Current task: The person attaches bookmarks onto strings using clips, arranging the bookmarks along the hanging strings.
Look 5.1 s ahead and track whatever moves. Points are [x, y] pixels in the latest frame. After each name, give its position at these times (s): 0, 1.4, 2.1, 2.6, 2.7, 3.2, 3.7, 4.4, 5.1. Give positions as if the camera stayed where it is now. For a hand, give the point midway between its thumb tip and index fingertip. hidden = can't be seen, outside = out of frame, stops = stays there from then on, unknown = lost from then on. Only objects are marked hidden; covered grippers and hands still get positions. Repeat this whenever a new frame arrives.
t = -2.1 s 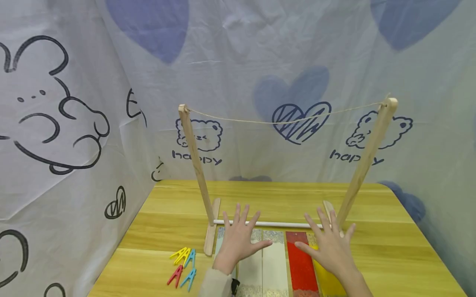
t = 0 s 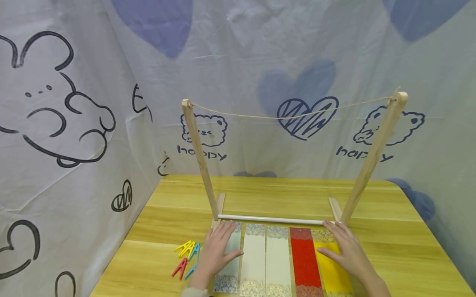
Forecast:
left hand: [239, 233] [216, 251] [203, 256] [198, 262] [196, 262] [196, 263] [198, 265] stops
right hand: [314, 231] [320, 240] [322, 242] [325, 247] [325, 247] [325, 246] [323, 244] [321, 242] [320, 239]

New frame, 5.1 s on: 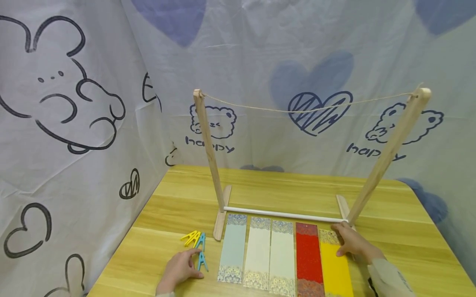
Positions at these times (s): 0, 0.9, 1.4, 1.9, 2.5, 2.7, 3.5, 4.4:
yellow bookmark: [335, 267] [336, 267] [338, 267] [337, 269] [336, 263] [337, 261] [337, 252] [340, 236]
blue clip: [202, 261] [204, 254] [207, 249] [213, 249] [219, 248] [218, 247] [229, 237] [246, 217]
left hand: [204, 257] [206, 251] [209, 245] [213, 247] [218, 239] [220, 236] [231, 231] [241, 212]
right hand: [325, 236] [327, 234] [330, 229] [329, 230] [332, 227] [331, 225] [338, 215] [347, 204]

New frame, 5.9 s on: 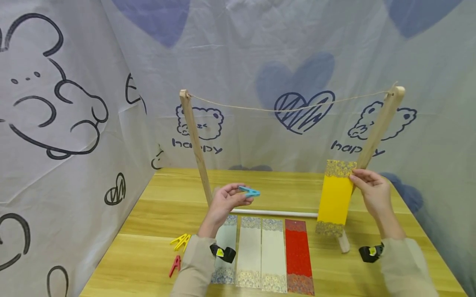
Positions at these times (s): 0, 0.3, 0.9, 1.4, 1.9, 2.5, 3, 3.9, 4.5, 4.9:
yellow bookmark: [335, 199] [336, 190] [337, 178] [340, 168] [343, 162] [347, 156] [351, 149] [349, 143] [352, 138] [355, 138]
blue clip: [250, 192] [254, 188] [258, 181] [266, 172] [280, 162] [292, 143] [305, 124] [328, 92] [334, 86] [342, 83]
left hand: [245, 188] [249, 185] [251, 178] [260, 170] [271, 159] [283, 141] [295, 123] [319, 92] [325, 85] [332, 82]
right hand: [343, 172] [345, 166] [350, 156] [355, 147] [359, 141] [361, 134] [364, 126] [365, 122] [361, 119] [368, 117]

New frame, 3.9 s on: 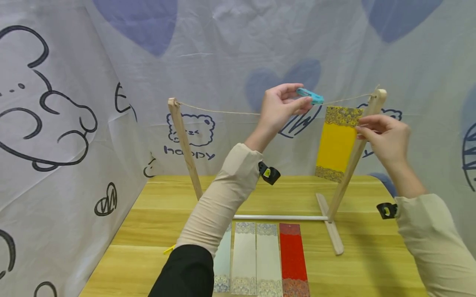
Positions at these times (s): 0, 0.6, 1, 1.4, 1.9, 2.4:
yellow bookmark: [337, 146] [339, 141] [341, 141] [342, 142] [345, 143] [347, 144]
blue clip: [312, 97] [317, 90] [325, 87] [329, 86] [334, 90] [343, 91]
left hand: [304, 96] [308, 89] [315, 86] [320, 84] [325, 87] [335, 85]

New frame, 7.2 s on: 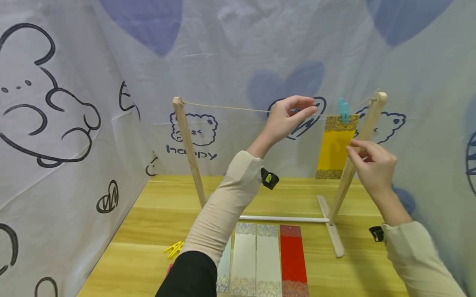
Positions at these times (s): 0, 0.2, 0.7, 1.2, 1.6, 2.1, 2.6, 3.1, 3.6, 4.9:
left hand: [309, 109] [302, 117] [284, 138] [265, 158] [245, 172] [225, 190] [209, 207] [195, 224] [186, 239] [170, 265]
right hand: [341, 144] [338, 150] [329, 163] [319, 180] [314, 191] [309, 201] [306, 208] [301, 216] [298, 222] [296, 228]

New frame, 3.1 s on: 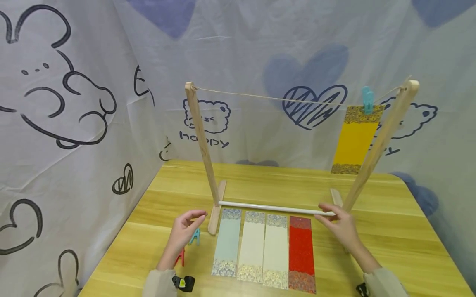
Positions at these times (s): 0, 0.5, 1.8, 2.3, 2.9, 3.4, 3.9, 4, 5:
left hand: [206, 211] [197, 226] [181, 248] [183, 249] [184, 249] [183, 251] [183, 251] [183, 251] [181, 245]
right hand: [312, 209] [309, 215] [306, 221] [305, 221] [299, 221] [299, 222] [301, 226] [302, 228] [304, 224]

